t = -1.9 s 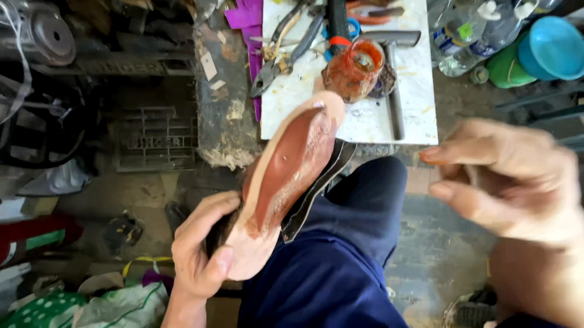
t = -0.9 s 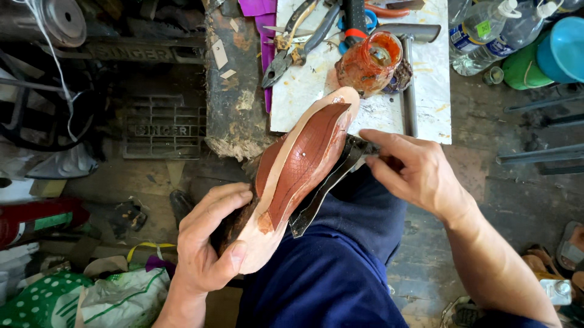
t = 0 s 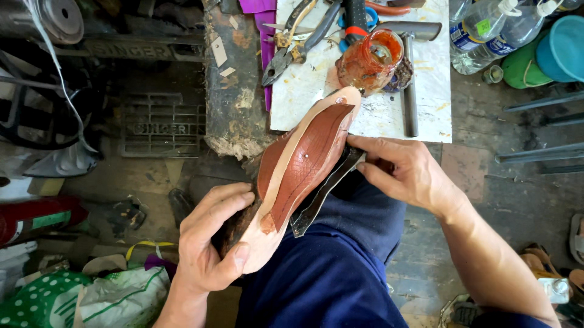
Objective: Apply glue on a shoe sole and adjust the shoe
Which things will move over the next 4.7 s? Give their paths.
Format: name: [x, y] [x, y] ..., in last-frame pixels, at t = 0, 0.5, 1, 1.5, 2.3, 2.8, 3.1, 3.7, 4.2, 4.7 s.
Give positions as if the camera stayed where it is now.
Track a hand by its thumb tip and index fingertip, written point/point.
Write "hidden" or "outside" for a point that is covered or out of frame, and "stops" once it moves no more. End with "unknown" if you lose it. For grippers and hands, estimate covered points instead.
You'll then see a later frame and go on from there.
left hand: [244, 248]/[249, 197] [250, 250]/[254, 200] [251, 250]/[254, 201] [248, 248]/[254, 199] [249, 251]/[255, 200] [248, 250]/[251, 202] [250, 253]/[253, 202] [257, 253]/[260, 207] [261, 253]/[262, 206] [263, 254]/[264, 209]
right hand: [362, 166]/[348, 140] [362, 175]/[355, 158] [358, 201]/[348, 179] [365, 184]/[359, 157] [404, 110]/[400, 69] [386, 94]/[381, 69] [415, 92]/[410, 56] [361, 196]/[352, 162] [355, 198]/[346, 163] [344, 215]/[339, 179]

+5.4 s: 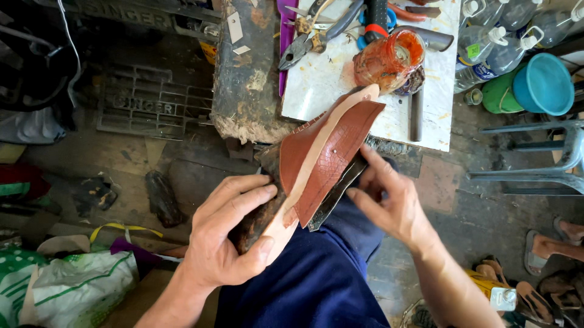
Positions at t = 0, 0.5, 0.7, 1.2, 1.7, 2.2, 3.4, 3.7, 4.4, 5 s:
brown leather sandal on a shoe last: [310, 171] [311, 169] [308, 165] [290, 147] [312, 167] [305, 168] [319, 167] stops
left hand: [269, 240]/[271, 190] [266, 237]/[268, 188] [245, 219]/[258, 176] [197, 177]/[236, 151] [254, 223]/[263, 180] [257, 224]/[262, 179] [287, 240]/[284, 190] stops
right hand: [352, 194]/[364, 146] [344, 210]/[347, 174] [356, 234]/[348, 204] [445, 123]/[459, 85] [406, 95]/[392, 55] [435, 61]/[446, 13] [351, 212]/[355, 172] [347, 219]/[346, 185] [344, 220]/[347, 194] [356, 218]/[355, 185]

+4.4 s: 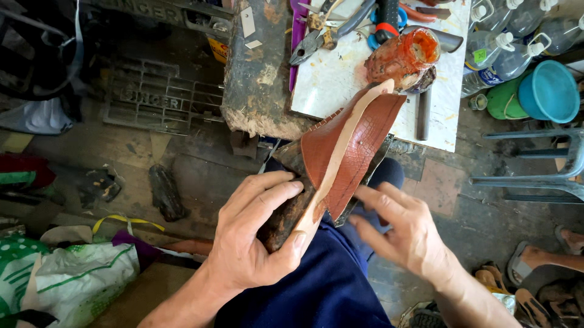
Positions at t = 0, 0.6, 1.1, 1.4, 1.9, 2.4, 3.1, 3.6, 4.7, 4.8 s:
brown leather sandal on a shoe last: [332, 166] [331, 164] [330, 167] [330, 167] [329, 158] [332, 159] [331, 161] [328, 160] [304, 109] [306, 109]
left hand: [301, 229]/[298, 185] [297, 232]/[296, 185] [292, 229]/[290, 183] [293, 229]/[292, 182] [297, 224]/[294, 180] [302, 224]/[299, 182] [303, 225]/[299, 182] [296, 225]/[292, 179] [273, 178]/[266, 134] [277, 178]/[268, 135]
right hand: [351, 217]/[354, 191] [362, 215]/[362, 182] [436, 97]/[425, 56] [417, 98]/[417, 67] [415, 218]/[402, 186] [365, 211]/[363, 187] [328, 238]/[329, 214] [335, 231]/[336, 219] [450, 47]/[461, 15] [425, 120]/[440, 97]

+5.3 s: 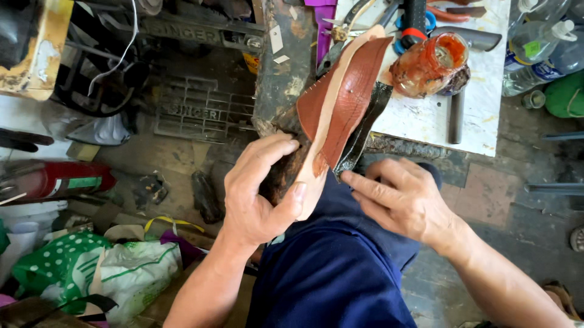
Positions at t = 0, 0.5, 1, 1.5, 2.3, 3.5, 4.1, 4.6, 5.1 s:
brown leather sandal on a shoe last: [330, 118] [330, 121] [329, 121] [330, 119] [331, 117] [315, 191] [306, 125] [326, 90] [343, 78]
left hand: [301, 185]/[294, 144] [300, 185]/[293, 145] [299, 184]/[290, 144] [300, 182]/[290, 144] [286, 172]/[284, 138] [212, 197]/[259, 189] [254, 113]/[232, 83] [346, 164]/[330, 125] [301, 120]/[338, 93]
right hand: [358, 194]/[345, 174] [340, 192]/[330, 169] [363, 184]/[342, 172] [351, 182]/[333, 165] [295, 212]/[315, 181] [446, 166]/[418, 122] [414, 186]/[430, 136] [387, 194]/[403, 148] [489, 69]/[498, 28]

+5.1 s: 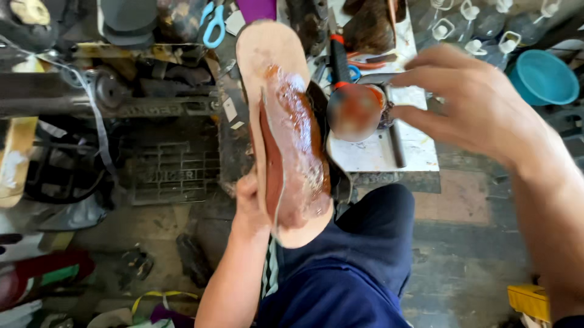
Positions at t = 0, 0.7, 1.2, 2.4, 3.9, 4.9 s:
brown leather sandal on a shoe last: [287, 137] [287, 158] [294, 191] [294, 193] [260, 189] [273, 189]
left hand: [258, 179]/[288, 148] [245, 175]/[277, 153] [270, 196]/[289, 169] [276, 195]/[286, 179] [249, 174]/[284, 154] [242, 188]/[275, 165]
right hand: [395, 113]/[392, 83] [390, 118]/[372, 104] [393, 165]/[390, 166] [365, 189]/[338, 181] [332, 169]/[304, 157] [347, 172]/[318, 153]

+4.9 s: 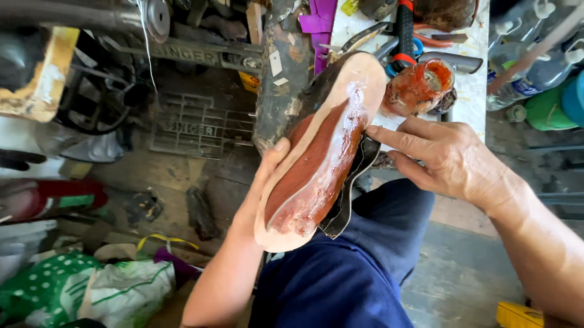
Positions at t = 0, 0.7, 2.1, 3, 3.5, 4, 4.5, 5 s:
brown leather sandal on a shoe last: [318, 153] [328, 160] [335, 159] [337, 158] stops
left hand: [288, 144]/[323, 129] [308, 152]/[335, 142] [324, 150]/[332, 151] [317, 155]/[325, 148] [323, 156]/[329, 146] [332, 155]/[331, 153] [335, 155]/[334, 151] [338, 154]/[335, 153]
right hand: [396, 151]/[372, 125] [389, 166]/[367, 154] [392, 179]/[375, 160] [461, 89]/[451, 70] [408, 205]/[391, 170] [395, 170]/[379, 159] [386, 167]/[374, 161] [383, 177]/[368, 167]

